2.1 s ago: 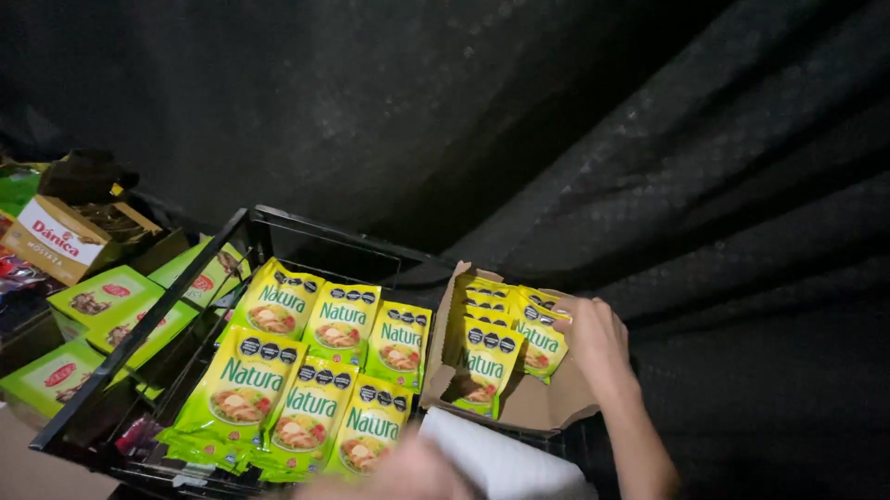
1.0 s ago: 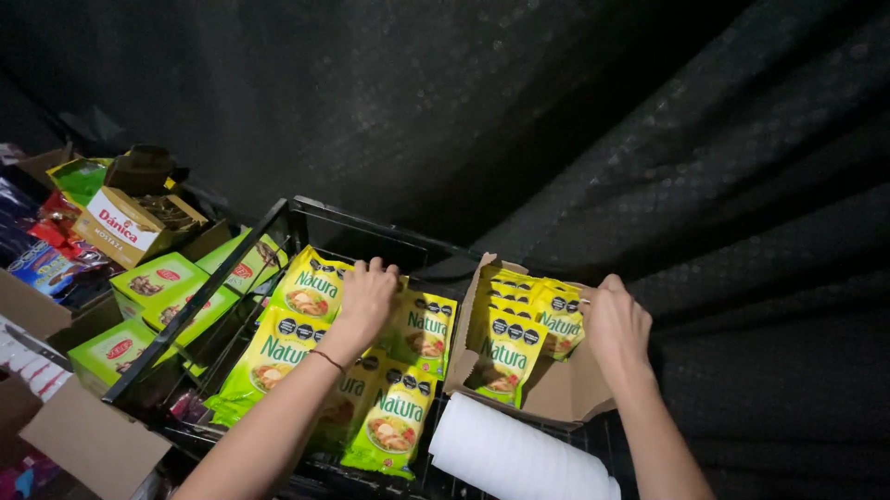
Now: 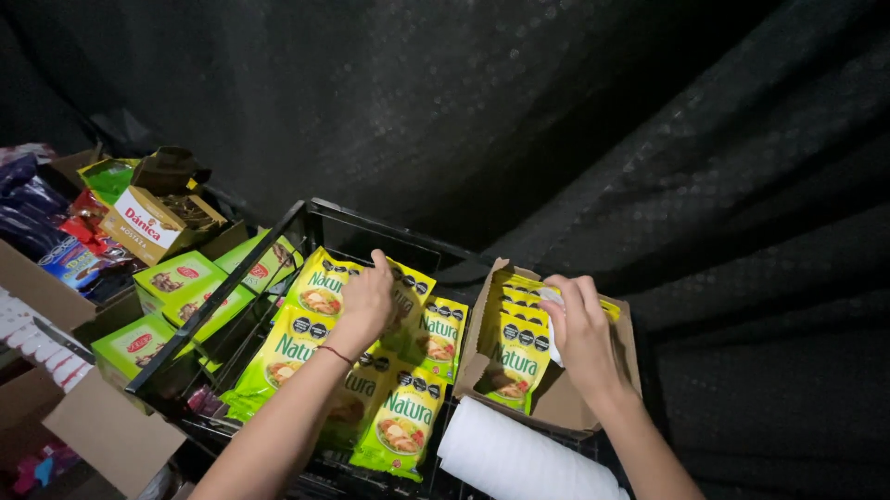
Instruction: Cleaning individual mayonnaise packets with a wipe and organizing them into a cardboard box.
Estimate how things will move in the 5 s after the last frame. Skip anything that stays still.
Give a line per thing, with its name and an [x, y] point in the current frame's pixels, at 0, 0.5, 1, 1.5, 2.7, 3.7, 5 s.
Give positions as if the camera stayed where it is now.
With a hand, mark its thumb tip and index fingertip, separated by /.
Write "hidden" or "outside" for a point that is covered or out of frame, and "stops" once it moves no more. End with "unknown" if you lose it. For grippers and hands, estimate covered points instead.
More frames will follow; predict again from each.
yellow-green Natura mayonnaise packet: [399, 296] [415, 264] [513, 257] [510, 255] [497, 254] [502, 255] [517, 258]
white paper wipe: [552, 317] [549, 298] [542, 328] [574, 303] [514, 314] [507, 323] [503, 308]
left hand: [381, 293]/[380, 271] [435, 282]/[427, 275] [512, 230]/[509, 245] [521, 251]/[524, 257] [498, 241]/[509, 250] [482, 230]/[526, 250] [469, 230]/[523, 236]
right hand: [535, 306]/[541, 287] [551, 308]/[543, 275] [562, 303]/[556, 268] [559, 288]/[588, 262] [503, 321]/[490, 324] [535, 324]/[481, 303] [518, 316]/[489, 285]

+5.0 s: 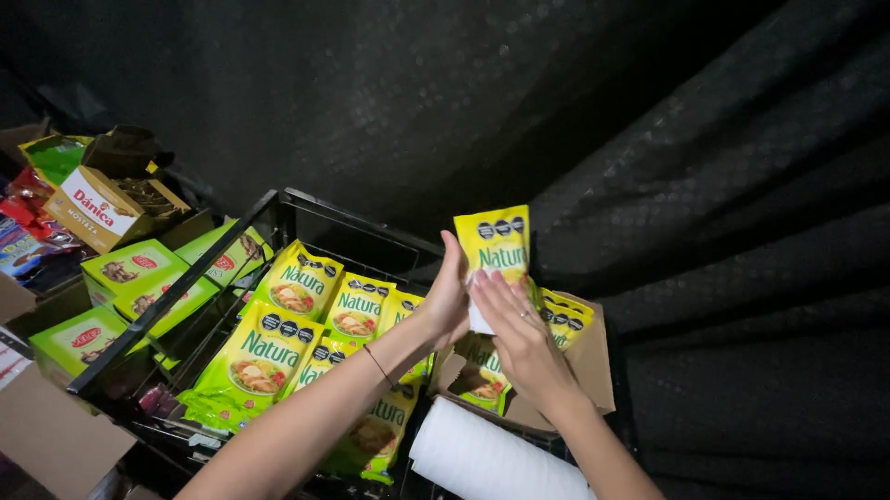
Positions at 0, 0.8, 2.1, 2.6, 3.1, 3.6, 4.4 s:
yellow-green Natura mayonnaise packet: [498, 261] [524, 292] [479, 274] [496, 285] [480, 273] [472, 260] [561, 265]
white paper wipe: [481, 311] [512, 280] [491, 307] [512, 295] [510, 308] [519, 308] [602, 323]
left hand: [449, 232]/[503, 240] [517, 268]/[538, 260] [453, 239]/[489, 255] [479, 240]/[511, 259] [464, 238]/[483, 244] [445, 222]/[483, 233] [521, 271]/[493, 255]
right hand: [496, 320]/[468, 288] [530, 307]/[510, 260] [508, 318]/[477, 288] [531, 308]/[507, 269] [523, 318]/[501, 283] [537, 315]/[509, 297] [595, 288]/[611, 271]

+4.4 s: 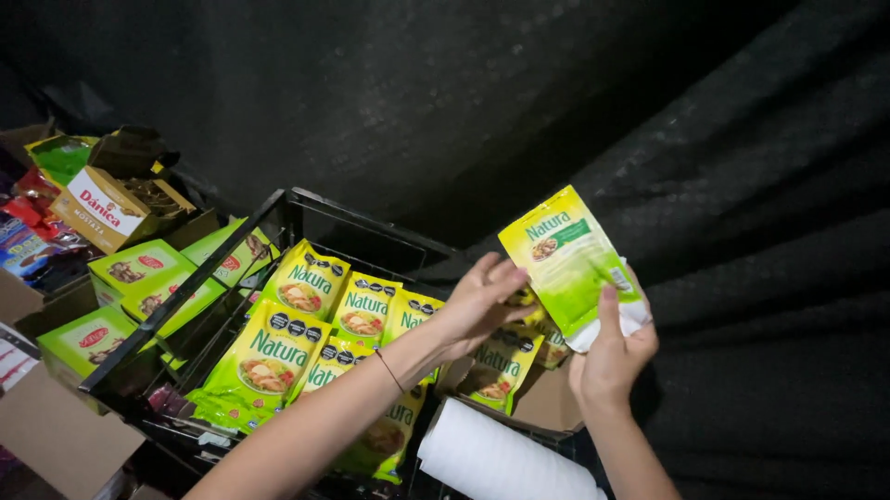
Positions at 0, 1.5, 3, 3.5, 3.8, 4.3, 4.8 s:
yellow-green Natura mayonnaise packet: [570, 264] [494, 264] [508, 273] [507, 276] [513, 287] [516, 290] [533, 306]
white paper wipe: [612, 322] [506, 340] [508, 291] [524, 291] stops
left hand: [531, 270]/[501, 255] [483, 241]/[502, 250] [476, 232]/[513, 235] [497, 243]/[512, 246] [504, 243]/[522, 251] [497, 244]/[527, 255] [529, 251]/[548, 252]
right hand: [605, 287]/[620, 270] [513, 329]/[490, 333] [527, 311]/[503, 271] [543, 311]/[523, 261] [544, 311]/[529, 262] [535, 305]/[519, 263] [546, 311]/[514, 266]

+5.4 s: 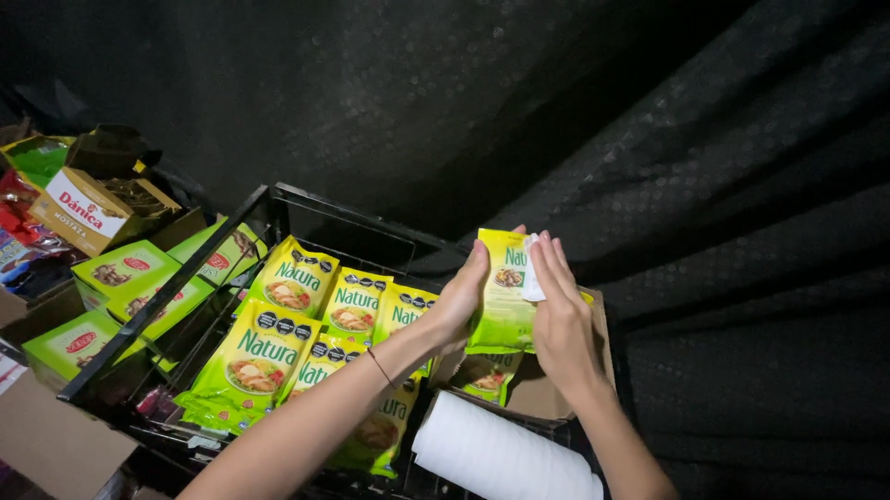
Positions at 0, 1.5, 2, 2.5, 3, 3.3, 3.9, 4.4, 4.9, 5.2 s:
yellow-green Natura mayonnaise packet: [508, 290] [590, 320] [573, 353] [564, 336] [583, 346] stops
yellow-green Natura mayonnaise packet: [295, 279] [295, 279] [295, 279] [295, 279] [295, 279] [295, 279] [295, 279] [295, 279] [309, 281] [317, 276]
white paper wipe: [533, 272] [622, 305] [572, 319] [568, 308] [508, 406] [521, 420] hidden hidden [495, 347] [490, 334]
left hand: [493, 231]/[515, 230] [549, 309]/[554, 274] [496, 318]/[500, 301] [508, 286]/[509, 285] [492, 300]/[497, 290] [494, 300]/[493, 298] [489, 298]/[488, 292] [479, 276]/[470, 264] [297, 280]/[279, 257] [309, 281]/[304, 266]
right hand: [555, 293]/[534, 246] [591, 298]/[588, 284] [563, 329]/[551, 328] [563, 314]/[554, 309] [473, 406]/[481, 406] [460, 400]/[480, 398] [492, 387]/[503, 384] [465, 382]/[483, 387] [482, 355]/[463, 315] [506, 347]/[471, 307]

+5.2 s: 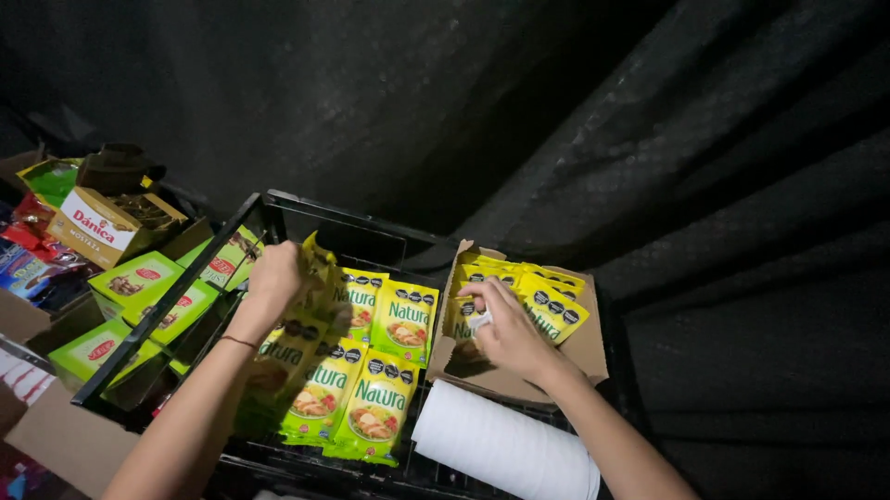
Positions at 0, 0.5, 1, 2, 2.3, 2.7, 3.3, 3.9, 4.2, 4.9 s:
yellow-green Natura mayonnaise packet: [314, 274] [442, 235] [457, 264] [450, 250] [460, 255] [461, 258] [464, 256] [448, 249] [461, 257] [457, 257]
white paper wipe: [480, 319] [548, 280] [480, 297] [467, 307] [465, 324] [502, 302] [528, 269] [457, 303] [481, 282] [470, 284]
left hand: [308, 280]/[303, 265] [459, 219]/[449, 217] [458, 239]/[469, 249] [464, 249]/[475, 248] [464, 249]/[476, 248] [463, 247]/[477, 244] [442, 232]/[483, 239] [420, 232]/[478, 232] [426, 230]/[491, 234] [425, 229]/[483, 236]
right hand: [497, 331]/[460, 295] [555, 273]/[541, 257] [489, 307]/[458, 286] [481, 305]/[454, 299] [463, 328]/[451, 321] [513, 297]/[486, 298] [547, 277]/[521, 259] [477, 314]/[437, 287] [489, 301]/[455, 271] [490, 302]/[459, 278]

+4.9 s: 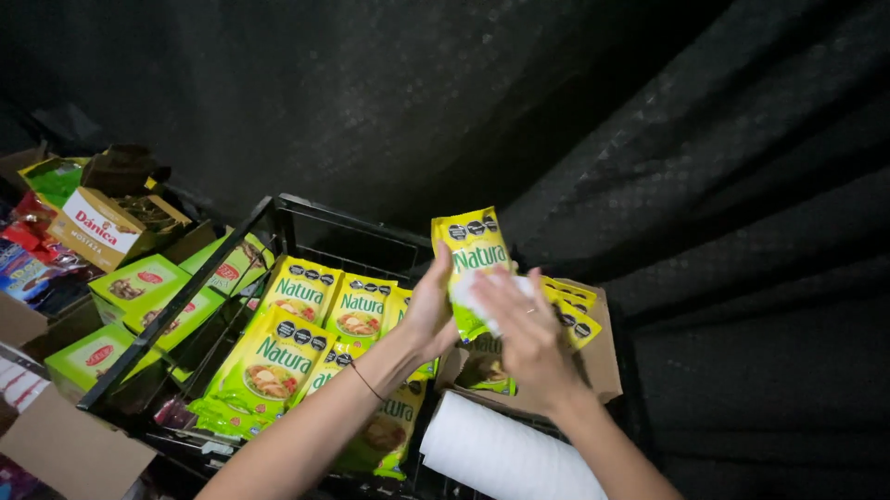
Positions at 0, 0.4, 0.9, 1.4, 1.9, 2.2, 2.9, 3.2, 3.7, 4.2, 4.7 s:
yellow-green Natura mayonnaise packet: [476, 268] [490, 285] [493, 308] [488, 300] [488, 302] [492, 305] [489, 303] [497, 309] [465, 274] [467, 272] [524, 264]
white paper wipe: [484, 294] [486, 292] [496, 280] [481, 295] [493, 293] [498, 282] [491, 296] [525, 273] [508, 306] [461, 314] [565, 286]
left hand: [439, 239]/[495, 247] [427, 238]/[498, 248] [505, 249]/[529, 271] [465, 239]/[502, 239] [484, 253]/[507, 267] [490, 257]/[509, 271] [482, 259]/[500, 274] [487, 261]/[508, 274] [446, 229]/[469, 243] [436, 236]/[473, 238] [480, 259]/[466, 234]
right hand: [503, 314]/[473, 288] [466, 330]/[465, 278] [475, 313]/[496, 250] [464, 322]/[466, 286] [467, 318]/[478, 272] [493, 300]/[504, 254] [507, 308]/[483, 276] [542, 295]/[528, 251] [530, 320]/[499, 284] [474, 331]/[464, 288] [549, 285]/[550, 267]

